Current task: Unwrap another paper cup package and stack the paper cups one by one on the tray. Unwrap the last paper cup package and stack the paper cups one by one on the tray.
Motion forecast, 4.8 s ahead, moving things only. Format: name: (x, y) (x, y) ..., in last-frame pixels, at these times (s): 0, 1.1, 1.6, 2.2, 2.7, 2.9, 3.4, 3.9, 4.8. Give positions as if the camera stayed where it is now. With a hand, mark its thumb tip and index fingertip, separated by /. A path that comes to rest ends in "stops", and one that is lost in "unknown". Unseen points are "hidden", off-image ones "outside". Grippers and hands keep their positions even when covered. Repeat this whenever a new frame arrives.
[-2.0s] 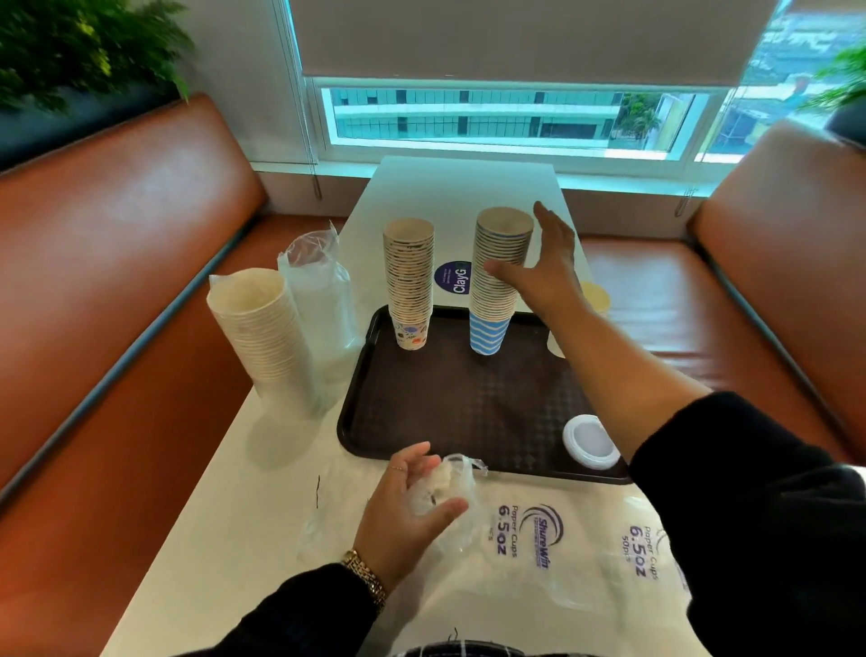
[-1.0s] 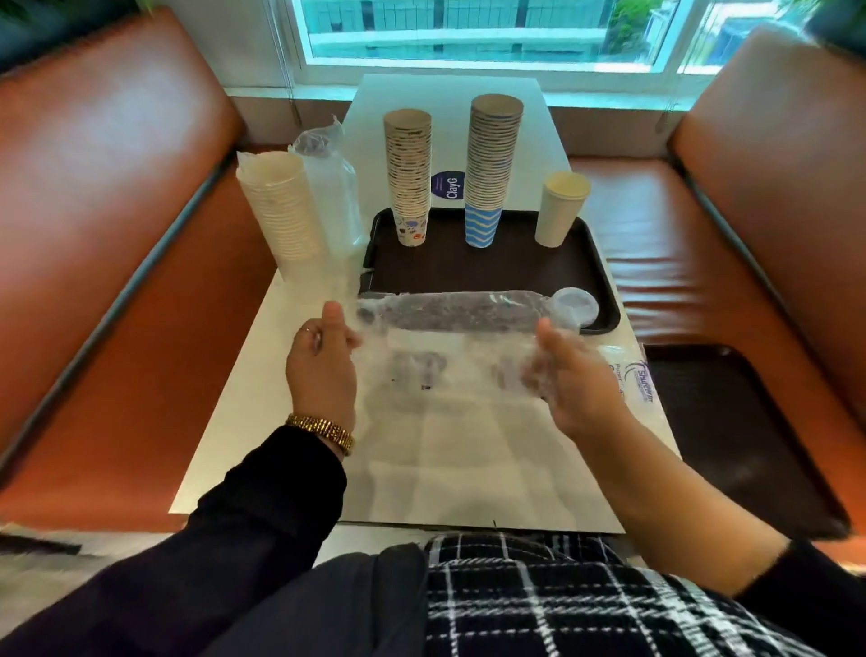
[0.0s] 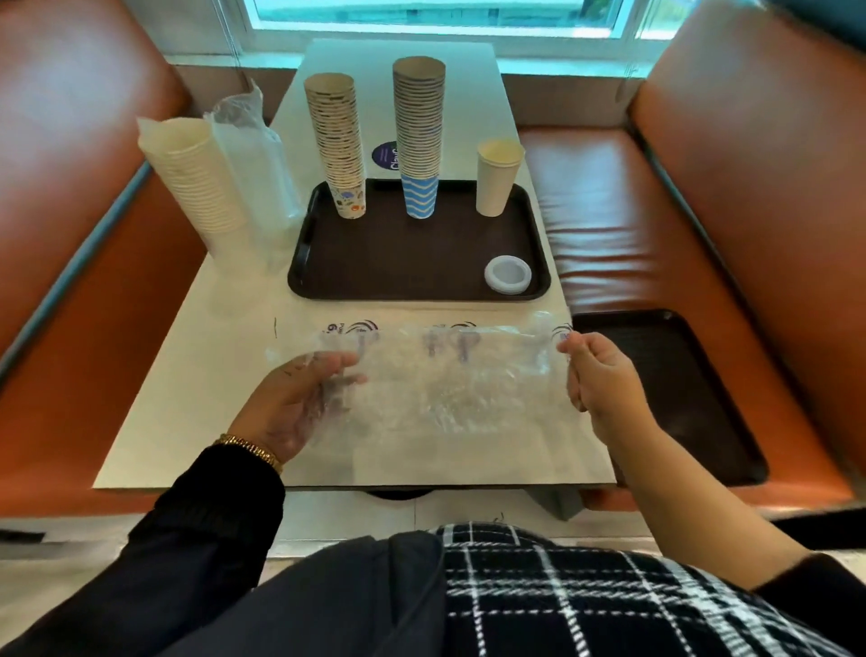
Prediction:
empty clear plastic sleeve: (453, 377) (379, 417) (389, 429) (388, 412) (385, 347) (412, 346) (447, 324) (432, 309) (483, 338)
tall stack of white paper cups: (206, 190) (206, 190) (206, 190) (206, 190) (206, 190) (206, 190) (206, 190) (206, 190) (193, 150)
clear plastic cup wrapper: (212, 203) (212, 203) (212, 203) (212, 203) (212, 203) (212, 203) (212, 203) (212, 203) (198, 163)
left hand: (347, 352)/(357, 364) (272, 366)/(286, 378) (392, 413)/(395, 364) (333, 422)/(318, 371) (287, 357)/(301, 327) (327, 360)/(333, 345) (405, 354)/(386, 317) (404, 348)/(378, 313) (236, 151)/(140, 101)
right hand: (569, 332)/(556, 346) (527, 374)/(526, 369) (441, 405)/(449, 363) (505, 411)/(526, 389) (549, 361)/(534, 331) (534, 363)/(527, 340) (490, 352)/(495, 317) (485, 332)/(493, 307) (201, 198)/(216, 136)

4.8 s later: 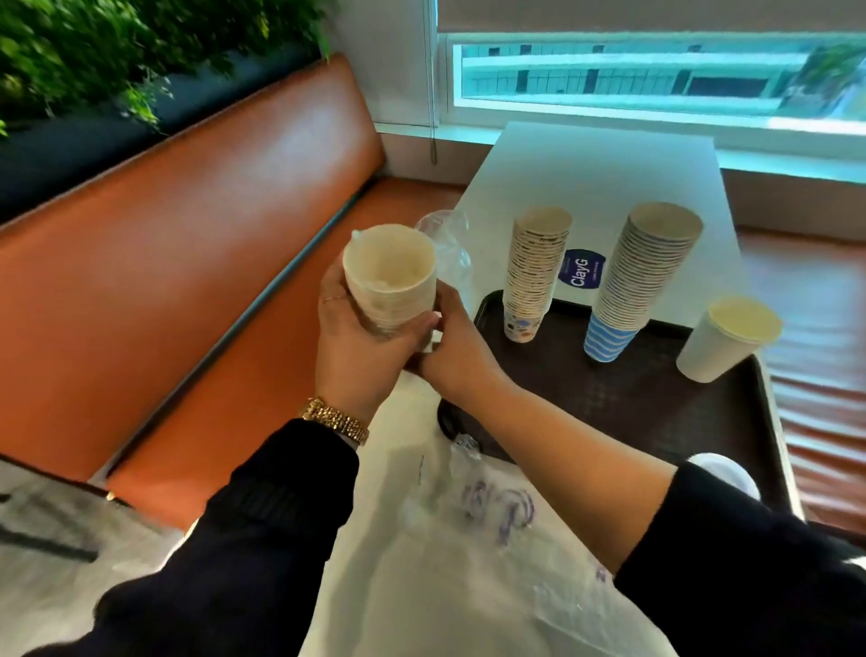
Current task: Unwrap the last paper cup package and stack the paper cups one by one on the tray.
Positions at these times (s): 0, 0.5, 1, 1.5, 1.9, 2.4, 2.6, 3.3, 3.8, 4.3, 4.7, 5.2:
tall stack of white paper cups: (392, 295) (604, 626) outside outside outside outside outside outside outside outside (613, 642) outside
clear plastic cup wrapper: (392, 306) outside outside outside (685, 655) outside (669, 560) (675, 608) outside outside outside outside
left hand: (438, 318)/(360, 252) outside/(586, 580) outside outside outside/(605, 653) outside/(606, 638) outside/(599, 609) outside outside (610, 613)/(618, 632) (576, 635)/(580, 618) outside/(584, 625)
right hand: (386, 353)/(418, 281) outside/(629, 598) outside outside outside outside outside/(814, 569) outside/(730, 611) outside (680, 619)/(661, 601) (657, 626)/(648, 629) outside

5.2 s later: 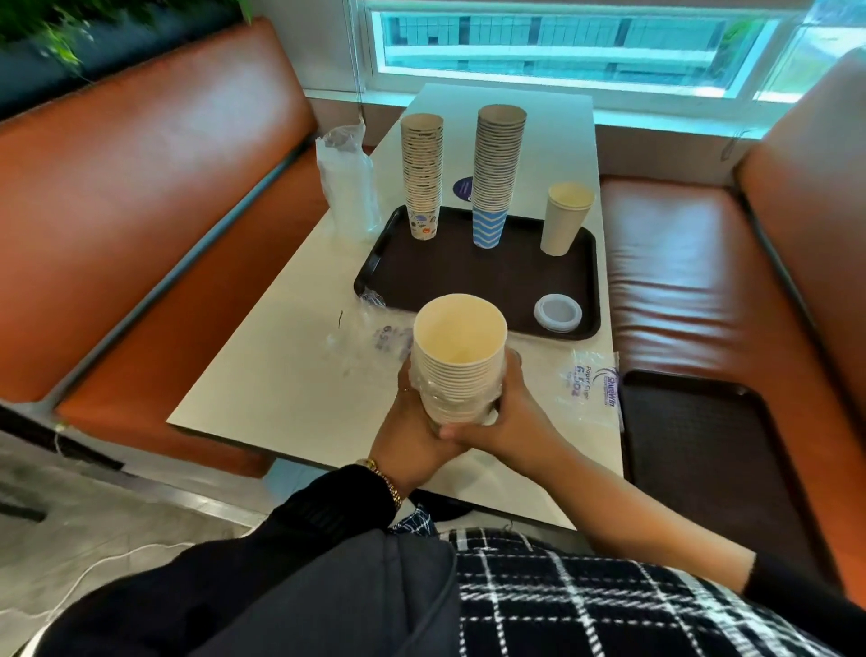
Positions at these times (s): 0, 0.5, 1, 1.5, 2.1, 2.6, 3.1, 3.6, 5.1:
tall stack of white paper cups: (459, 366) (461, 372) (501, 259) (506, 300) (511, 279) (509, 284) (513, 282) (515, 276) (511, 287)
clear plastic cup wrapper: (457, 401) (456, 425) (485, 324) (495, 351) (516, 355) stops
white paper cup: hidden hidden hidden hidden (519, 249) (515, 252) (574, 140) (582, 140) (584, 178)
left hand: (494, 433)/(438, 360) (485, 440)/(466, 393) (512, 351)/(480, 289) (490, 375)/(464, 293) (548, 301)/(489, 230) (539, 299)/(494, 237) (546, 299)/(495, 234) (549, 300)/(499, 239) (539, 308)/(497, 247)
right hand: (438, 435)/(477, 339) (437, 451)/(468, 366) (466, 341)/(508, 275) (478, 363)/(510, 301) (520, 274)/(522, 232) (512, 287)/(530, 275) (601, 122)/(627, 129) (569, 138)/(591, 148) (516, 296)/(536, 254)

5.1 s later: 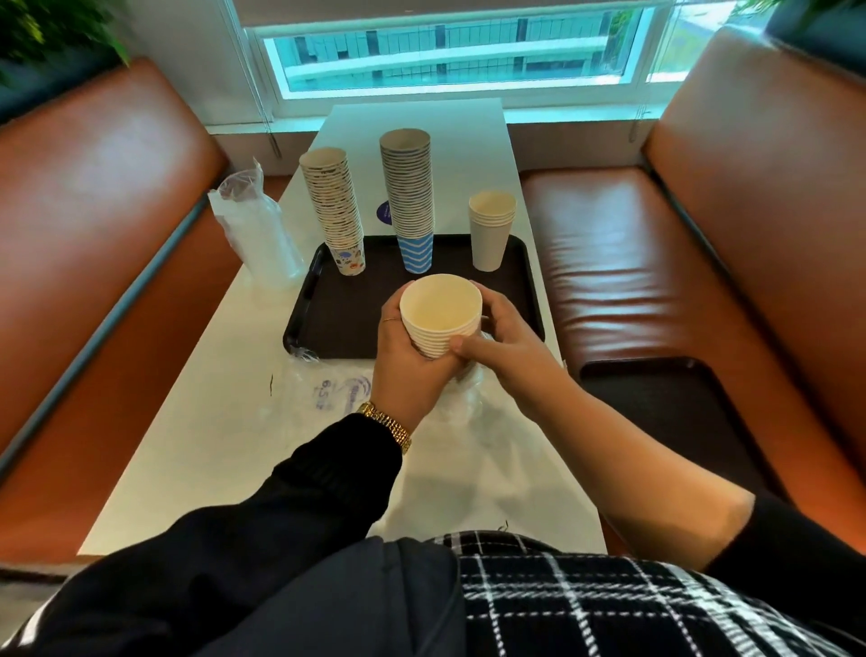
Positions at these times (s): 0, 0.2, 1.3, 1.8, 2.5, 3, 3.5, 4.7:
white paper cup: (441, 306) (441, 307) (495, 139) (489, 206) (486, 199) (486, 199) (486, 199) hidden
white paper cup: hidden hidden (432, 294) (425, 280) (432, 298) (437, 308) (438, 303) (492, 165)
right hand: (443, 347)/(462, 288) (450, 348)/(457, 291) (473, 134)/(528, 92) (469, 221)/(514, 185) (468, 254)/(467, 245) (437, 356)/(448, 285) (431, 343)/(444, 279) (477, 153)/(517, 120)

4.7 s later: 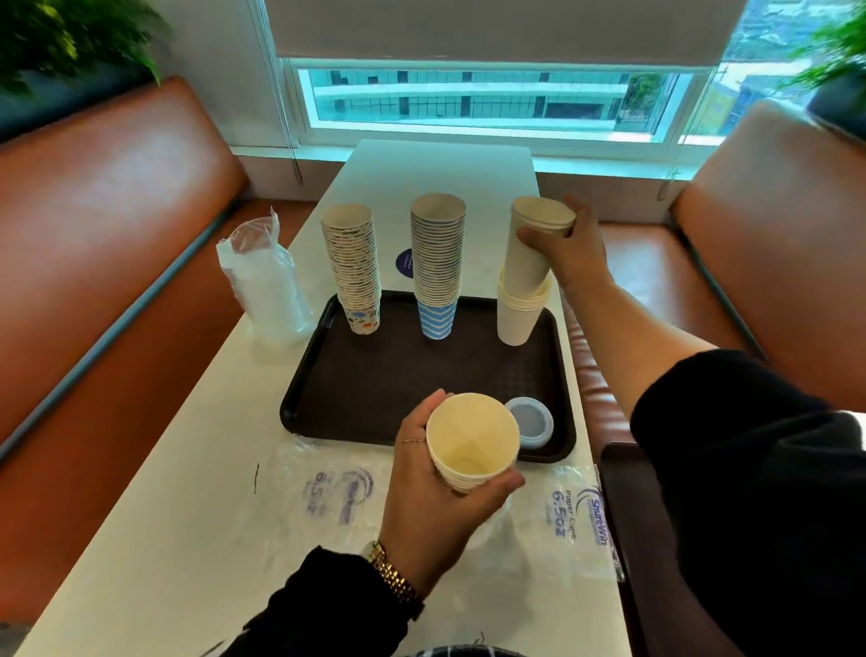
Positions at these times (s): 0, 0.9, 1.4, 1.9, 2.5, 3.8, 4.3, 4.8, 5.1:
tall stack of white paper cups: (471, 450) (476, 451) (453, 437) (452, 424) (454, 430) (456, 458) (449, 470) stops
short stack of white paper cups: (520, 312) (491, 297) (481, 309) (492, 298) (502, 300) (518, 313) stops
white paper cup: (534, 247) (480, 263) (480, 260) (480, 258) (506, 269) (523, 284) stops
white paper cup: (472, 435) (476, 440) (452, 429) (451, 416) (455, 420) (456, 436) (451, 447) stops
left hand: (522, 488)/(448, 397) (531, 491)/(452, 396) (503, 494)/(454, 388) (499, 484)/(455, 376) (505, 472)/(438, 377) (508, 496)/(434, 403) (494, 499)/(425, 419) (497, 499)/(427, 419) (497, 500)/(427, 426)
right hand: (517, 231)/(563, 197) (497, 258)/(549, 204) (462, 288)/(486, 241) (472, 293)/(488, 248) (490, 312)/(531, 263) (488, 424)/(492, 383) (455, 514)/(468, 416) (436, 513)/(453, 416) (429, 505)/(451, 437)

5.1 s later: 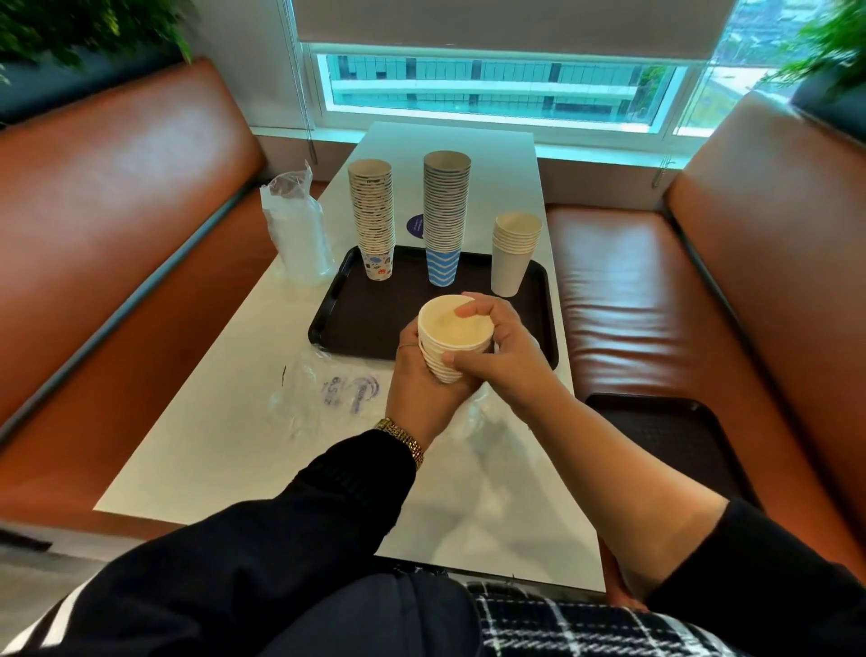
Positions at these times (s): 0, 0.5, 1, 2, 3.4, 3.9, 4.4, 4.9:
tall stack of white paper cups: (449, 355) (453, 359) (454, 356) (455, 336) (450, 371) (457, 358) (455, 351) (454, 347)
white paper cup: (455, 325) (460, 308) (473, 276) (519, 219) (519, 219) hidden hidden hidden
white paper cup: hidden hidden (454, 343) (456, 321) (459, 330) (543, 147) (518, 209) (518, 209)
left hand: (488, 375)/(436, 317) (500, 366)/(423, 289) (497, 364)/(430, 298) (502, 373)/(425, 289) (488, 380)/(439, 324) (496, 382)/(443, 324) (492, 380)/(443, 320) (492, 376)/(443, 316)
right hand: (437, 360)/(455, 312) (440, 335)/(481, 255) (449, 300)/(473, 247) (521, 264)/(549, 258) (436, 358)/(458, 308) (522, 134)/(563, 128) (503, 236)/(545, 242) (482, 311)/(472, 304)

